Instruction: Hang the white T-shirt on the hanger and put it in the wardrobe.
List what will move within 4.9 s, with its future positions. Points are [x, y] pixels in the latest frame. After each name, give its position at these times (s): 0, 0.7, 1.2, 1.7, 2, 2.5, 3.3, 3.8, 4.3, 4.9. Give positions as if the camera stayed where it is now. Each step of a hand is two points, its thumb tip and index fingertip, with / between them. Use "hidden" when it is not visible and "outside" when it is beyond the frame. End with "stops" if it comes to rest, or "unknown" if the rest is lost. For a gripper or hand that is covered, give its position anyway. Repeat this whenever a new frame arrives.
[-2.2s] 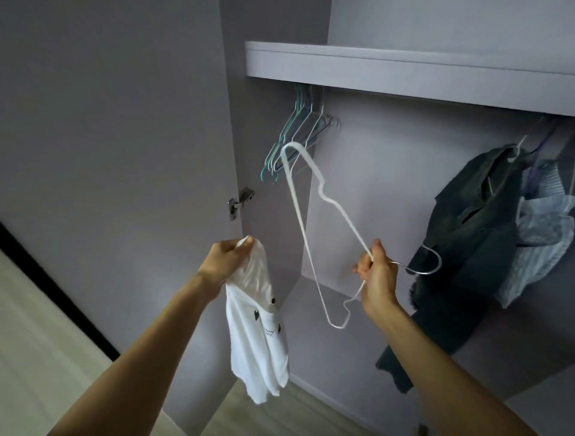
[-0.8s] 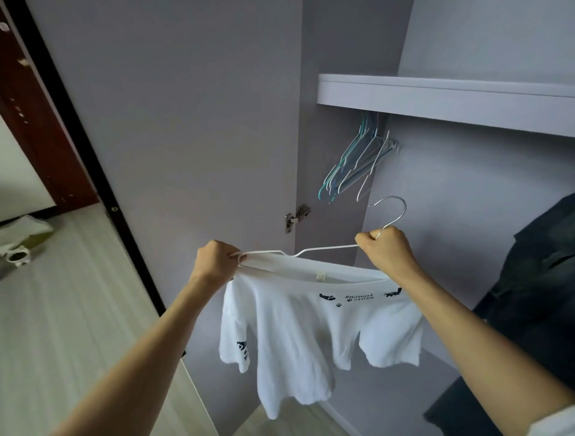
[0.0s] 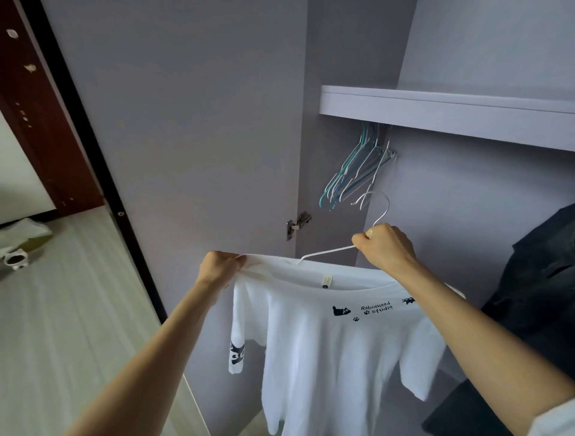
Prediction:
white T-shirt with black print: [328, 342] [320, 344] [339, 341] [324, 356] [317, 350] [402, 350] [497, 271] [501, 305] [497, 285] [497, 285]
white wire hanger: [350, 256] [354, 261] [344, 267] [333, 261] [340, 260] [413, 263] [568, 203] stops
left hand: [243, 259]/[245, 263] [278, 275]/[276, 254] [283, 280]/[286, 276] [281, 259]/[288, 262] [287, 255]/[295, 256] [376, 252]/[372, 224] [529, 180]/[572, 126] [516, 186]/[555, 135] [323, 273]/[325, 253] outside
right hand: [362, 240]/[379, 246] [360, 235]/[379, 255] [351, 247]/[354, 255] [380, 256]/[377, 243] [430, 307]/[419, 297] [516, 345]/[498, 319] [552, 245]/[569, 224] [528, 260]/[536, 233] [376, 296]/[368, 285] outside

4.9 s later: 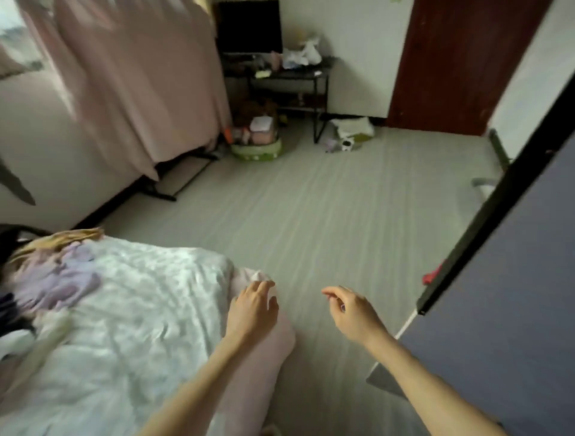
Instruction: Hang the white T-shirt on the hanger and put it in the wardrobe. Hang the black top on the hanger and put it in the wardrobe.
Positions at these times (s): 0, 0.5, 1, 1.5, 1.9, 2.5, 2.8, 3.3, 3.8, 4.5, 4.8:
black top with white collar: [11, 322] [11, 322] [11, 322] [11, 322] outside [117, 292] [222, 288] [437, 396] outside outside outside
left hand: [274, 293]/[274, 274] [30, 345]/[26, 332] outside [2, 358]/outside outside [29, 273]/[32, 265] [158, 237]/[166, 236] [433, 290]/[443, 283] outside outside outside
right hand: [332, 298]/[322, 293] [115, 305]/[105, 306] [45, 307]/[37, 311] [71, 315]/[61, 312] [23, 313]/[23, 288] [121, 248]/[104, 241] [248, 253]/[229, 246] outside/[569, 348] outside outside outside

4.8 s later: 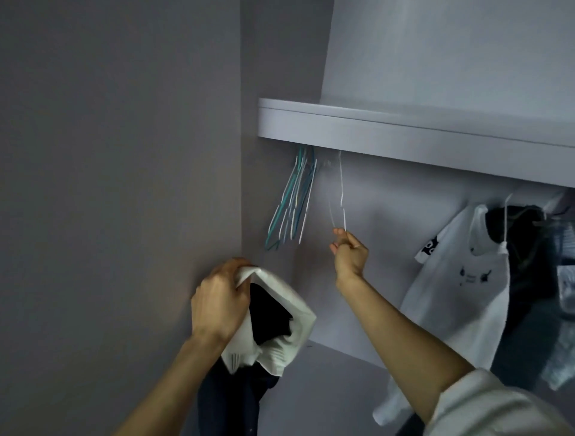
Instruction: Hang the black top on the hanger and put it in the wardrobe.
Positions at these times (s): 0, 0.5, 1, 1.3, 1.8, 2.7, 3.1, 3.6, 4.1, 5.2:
black top with white collar: [247, 360] outside outside outside outside outside outside outside outside outside
white wire hanger: [341, 198] [365, 292] [380, 339] [385, 318] [379, 282] [374, 315] [366, 277] [348, 326] [355, 299] [330, 264]
left hand: [245, 274]/[250, 260] [296, 353]/[310, 336] [379, 403]/[379, 368] [394, 394]/[406, 370] [361, 357]/[373, 371] [270, 382]/[285, 339] [355, 325]/[370, 323] [254, 356]/[266, 340] [325, 332]/[340, 324] [310, 300]/[319, 282]
right hand: [337, 238]/[333, 232] [424, 374]/[415, 374] outside outside [469, 290]/[452, 298] [461, 296]/[448, 312] [418, 309]/[418, 322] [424, 299]/[408, 307] [409, 325]/[406, 321] [326, 324]/[325, 329]

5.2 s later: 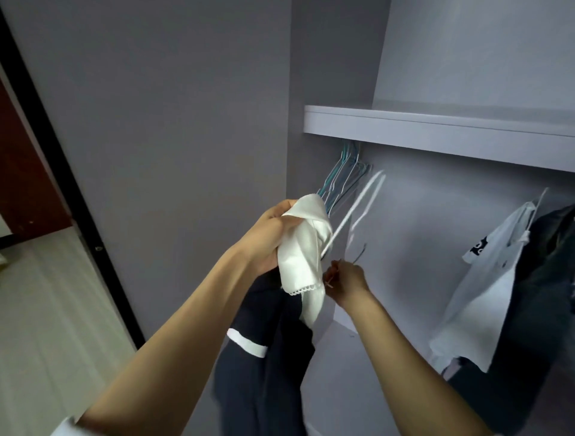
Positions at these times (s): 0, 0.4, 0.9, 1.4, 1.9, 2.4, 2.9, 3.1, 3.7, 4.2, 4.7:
black top with white collar: [274, 328] [288, 329] [315, 307] [330, 337] [330, 331] [333, 349] [340, 337] [340, 341] [303, 317] [321, 300] [297, 313]
white wire hanger: [349, 229] [332, 267] [346, 256] [353, 275] [358, 279] [341, 290] [350, 281] [355, 281] [390, 256] [349, 249] [342, 239]
left hand: [305, 219]/[313, 211] [248, 245]/[256, 237] [261, 238]/[249, 247] [265, 276]/[270, 282] [271, 256]/[281, 269] [247, 278]/[245, 287] [266, 286]/[269, 283] [262, 288]/[263, 289] [342, 228]/[348, 233] [273, 215]/[279, 224] [292, 207]/[299, 211]
right hand: [336, 266]/[331, 265] [373, 259]/[369, 255] [393, 238]/[385, 240] [373, 247]/[375, 253] [391, 264]/[385, 259] [360, 272]/[362, 271] [383, 264]/[389, 272] [388, 267]/[395, 274] [373, 287]/[380, 297] [399, 253]/[390, 259] [394, 240]/[380, 247]

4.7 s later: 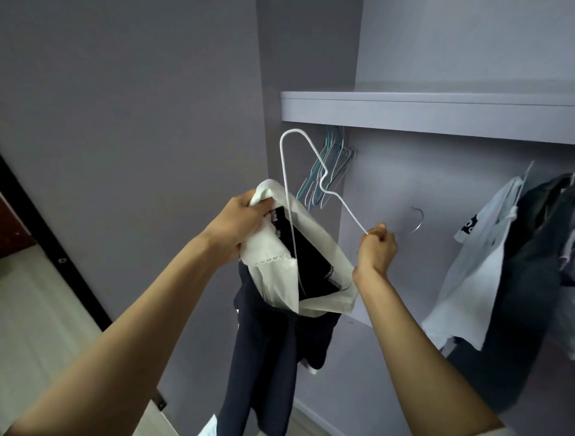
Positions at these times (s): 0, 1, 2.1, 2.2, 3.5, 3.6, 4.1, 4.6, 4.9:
black top with white collar: [283, 310] [309, 304] [327, 332] [329, 338] [341, 341] [339, 337] [340, 339] [328, 342] [357, 330]
white wire hanger: [328, 229] [340, 257] [328, 282] [326, 286] [335, 293] [331, 288] [318, 280] [322, 288] [338, 268]
left hand: [271, 200]/[278, 204] [257, 239]/[266, 243] [261, 288]/[255, 283] [257, 299]/[248, 292] [234, 270]/[234, 274] [233, 266]/[233, 269] [227, 255]/[223, 264] [233, 251]/[232, 260] [254, 223]/[251, 232]
right hand: [381, 226]/[367, 234] [371, 240]/[365, 237] [340, 265]/[345, 273] [335, 272]/[337, 278] [346, 285]/[343, 287] [346, 280]/[347, 286] [325, 266]/[325, 274] [321, 275]/[317, 286] [348, 284]/[352, 296]

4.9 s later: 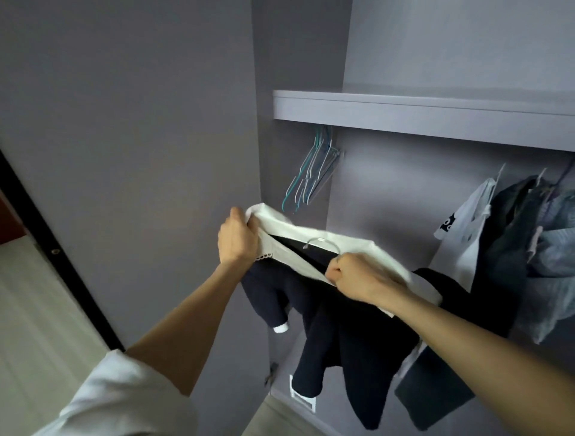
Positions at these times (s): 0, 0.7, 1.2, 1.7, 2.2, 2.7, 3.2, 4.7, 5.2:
black top with white collar: [346, 319] [330, 340] [323, 323] [301, 328] [299, 327] [303, 311] [294, 317] [361, 316] [358, 316]
white wire hanger: [328, 261] [333, 279] [332, 272] [308, 257] [291, 261] [279, 247] [296, 261] [392, 251] [369, 246]
left hand: [246, 218]/[243, 227] [289, 242]/[285, 251] [314, 262]/[310, 262] [280, 245]/[282, 256] [300, 231]/[307, 240] [279, 218]/[284, 225] [305, 236]/[301, 252] [272, 224]/[269, 209] [349, 229]/[349, 236]
right hand: [337, 276]/[342, 287] [339, 256]/[344, 264] [340, 248]/[343, 256] [394, 275]/[385, 261] [396, 280]/[394, 269] [428, 300]/[419, 298] [329, 255]/[322, 248] [436, 252]/[429, 249] [428, 264]/[432, 239]

